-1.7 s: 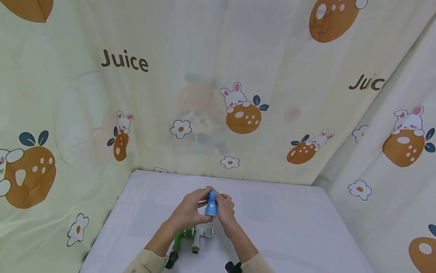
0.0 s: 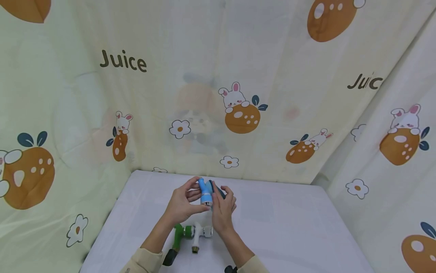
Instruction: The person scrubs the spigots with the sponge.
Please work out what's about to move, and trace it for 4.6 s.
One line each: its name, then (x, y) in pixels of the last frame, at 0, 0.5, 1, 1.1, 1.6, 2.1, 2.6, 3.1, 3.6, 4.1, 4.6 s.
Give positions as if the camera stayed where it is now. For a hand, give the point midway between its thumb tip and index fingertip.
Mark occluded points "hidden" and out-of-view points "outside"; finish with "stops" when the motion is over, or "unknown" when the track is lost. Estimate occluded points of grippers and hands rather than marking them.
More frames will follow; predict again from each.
blue spigot: (205, 193) (206, 196) (199, 188) (200, 188) (201, 189) (198, 193) (199, 193) (199, 198) (201, 203) stops
left hand: (212, 189) (215, 193) (210, 184) (211, 184) (212, 184) (211, 183) (214, 191) (213, 194) (215, 199) stops

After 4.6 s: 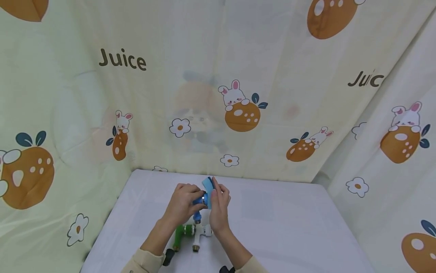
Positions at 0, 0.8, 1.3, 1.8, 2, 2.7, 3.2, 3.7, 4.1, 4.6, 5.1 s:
blue spigot: (199, 202) (193, 195) (186, 184) (185, 189) (192, 194) (196, 183) (198, 184) (196, 195) (195, 195) (196, 197) (198, 200)
blue sponge with dark scouring side: (209, 189) (213, 192) (204, 199) (203, 198) (207, 194) (205, 192) (205, 190) (208, 190) (208, 189) (209, 187) (210, 182)
left hand: (214, 198) (208, 185) (200, 178) (200, 177) (200, 176) (202, 178) (205, 181) (209, 186) (209, 187) (208, 188) (210, 194)
right hand: (221, 182) (225, 184) (211, 197) (206, 196) (210, 192) (212, 192) (215, 190) (214, 189) (213, 188) (212, 187) (213, 183)

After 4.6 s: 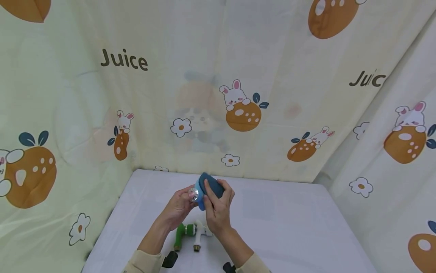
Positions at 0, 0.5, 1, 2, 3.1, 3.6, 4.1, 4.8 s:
blue spigot: (197, 196) (199, 200) (204, 203) (197, 191) (197, 194) (201, 199) (202, 199) (211, 194)
blue sponge with dark scouring side: (209, 187) (211, 182) (214, 180) (212, 188) (203, 190) (204, 190) (204, 188) (206, 197)
right hand: (213, 187) (214, 183) (221, 178) (223, 181) (213, 183) (215, 183) (215, 182) (221, 189)

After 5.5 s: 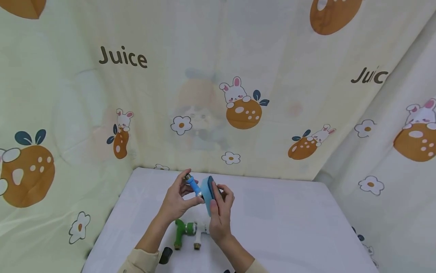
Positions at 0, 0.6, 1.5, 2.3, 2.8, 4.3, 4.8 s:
blue spigot: (195, 187) (196, 187) (200, 194) (208, 204) (198, 196) (209, 210) (205, 210)
blue sponge with dark scouring side: (208, 193) (211, 187) (215, 193) (216, 187) (211, 197) (220, 192) (217, 193)
left hand: (205, 182) (211, 188) (218, 194) (224, 206) (215, 198) (218, 207) (216, 203)
right hand: (221, 190) (222, 183) (226, 187) (229, 182) (221, 193) (233, 186) (229, 188)

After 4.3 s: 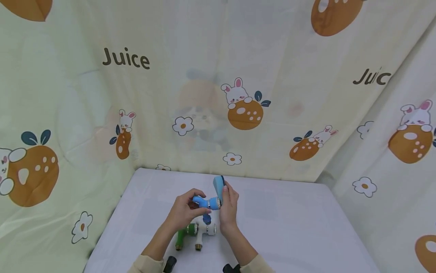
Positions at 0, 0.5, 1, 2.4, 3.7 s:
blue spigot: (207, 204) (203, 203) (203, 193) (215, 203) hidden
blue sponge with dark scouring side: (219, 187) (215, 188) (216, 189) (227, 190) hidden
left hand: (216, 201) (214, 198) (210, 186) (227, 199) unknown

